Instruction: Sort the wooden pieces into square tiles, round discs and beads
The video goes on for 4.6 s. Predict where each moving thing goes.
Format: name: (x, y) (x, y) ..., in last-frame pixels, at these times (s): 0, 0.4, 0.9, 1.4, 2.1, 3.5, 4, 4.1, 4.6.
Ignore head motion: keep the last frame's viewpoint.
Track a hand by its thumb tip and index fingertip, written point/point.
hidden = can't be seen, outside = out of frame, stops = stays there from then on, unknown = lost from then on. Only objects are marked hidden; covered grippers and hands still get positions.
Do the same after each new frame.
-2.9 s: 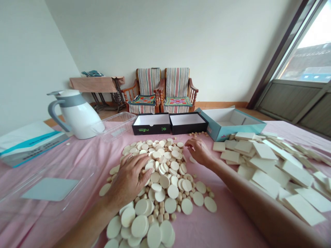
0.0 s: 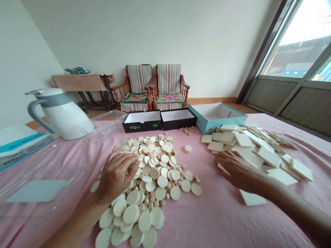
round wooden disc: hidden hidden hidden hidden hidden hidden (175, 152) (175, 152) (187, 149)
right hand: (221, 171)/(216, 171) (190, 154)/(185, 152) (171, 141)/(167, 138) (174, 134)/(170, 134) (179, 141)/(176, 140) (186, 132)/(183, 132) (178, 156)/(176, 154) (177, 153)/(175, 154) (191, 148)/(186, 149)

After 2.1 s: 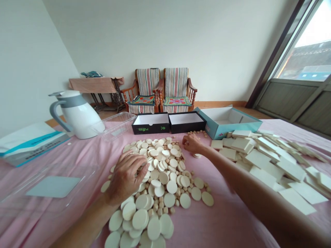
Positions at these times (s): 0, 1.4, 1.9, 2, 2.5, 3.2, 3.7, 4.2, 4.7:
round wooden disc: hidden hidden (184, 156) (184, 156) (196, 154) stops
right hand: (187, 144)/(184, 143) (195, 135)/(192, 135) (187, 160)/(185, 158) (186, 158)/(184, 158) (201, 152)/(195, 154) (198, 169)/(193, 171) (195, 158)/(188, 157) (195, 155)/(190, 153) (188, 162)/(181, 162)

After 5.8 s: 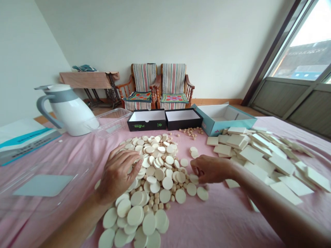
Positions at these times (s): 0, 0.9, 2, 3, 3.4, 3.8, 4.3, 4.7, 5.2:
round wooden disc: hidden hidden hidden hidden hidden hidden hidden (177, 163) (195, 149)
small wooden bead: hidden (211, 184) (194, 143) hidden hidden hidden hidden hidden hidden
right hand: (201, 182)/(199, 177) (209, 177)/(207, 174) (198, 145)/(194, 144) (193, 144)/(187, 142) (190, 177)/(186, 174) (193, 175)/(188, 173) (184, 158)/(181, 157) (179, 166)/(175, 160) (197, 150)/(193, 145)

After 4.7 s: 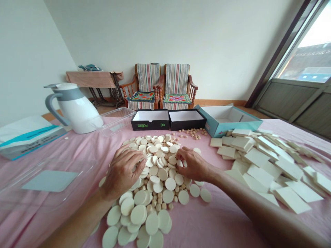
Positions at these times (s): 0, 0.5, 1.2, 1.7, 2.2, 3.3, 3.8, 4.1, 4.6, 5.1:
round wooden disc: (180, 163) (199, 150) (199, 151) (198, 152) (198, 152) (198, 152) hidden hidden hidden hidden
round wooden disc: (187, 163) (187, 163) (187, 163) (203, 146) (201, 150) (203, 150) (200, 152) (198, 147) (196, 150) (195, 146)
right hand: (182, 167)/(179, 161) (201, 151)/(197, 146) (189, 167)/(184, 163) (207, 149)/(199, 144) (206, 153)/(198, 149) (208, 154)/(200, 149) (202, 154)/(196, 151) (201, 150)/(195, 145) (203, 155)/(192, 149) (197, 150)/(193, 146)

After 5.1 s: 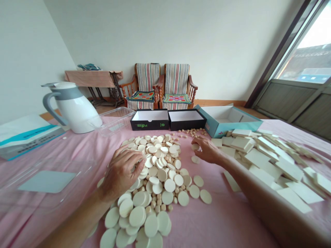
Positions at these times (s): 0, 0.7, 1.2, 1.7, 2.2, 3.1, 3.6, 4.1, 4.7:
round wooden disc: (195, 159) (195, 159) (195, 159) (195, 159) (195, 159) (195, 159) (195, 159) (195, 159) (194, 145)
round wooden disc: hidden (205, 150) (201, 148) (197, 147) (193, 147) (192, 146) (193, 146) (195, 144) hidden
right hand: (197, 151)/(192, 147) (207, 152)/(203, 149) (195, 144)/(198, 146) (194, 150)/(195, 146) (195, 150)/(190, 148) (196, 151)/(189, 143) (194, 148)/(190, 144) (199, 158)/(191, 157) (198, 143)/(195, 142)

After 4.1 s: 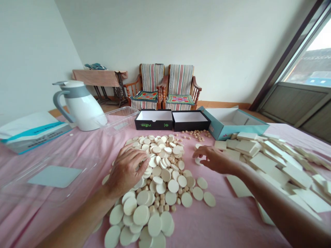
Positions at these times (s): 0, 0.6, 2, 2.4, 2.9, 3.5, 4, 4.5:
round wooden disc: (198, 161) (198, 146) hidden hidden hidden hidden hidden hidden
round wooden disc: (177, 150) (177, 150) (177, 150) (194, 141) (198, 143) (196, 146) (197, 145) (199, 144)
right hand: (203, 160)/(195, 158) (202, 144)/(199, 143) (176, 154)/(173, 148) (193, 144)/(189, 139) (198, 146)/(195, 142) (196, 149)/(192, 149) (190, 154)/(186, 152) (189, 154)/(185, 152)

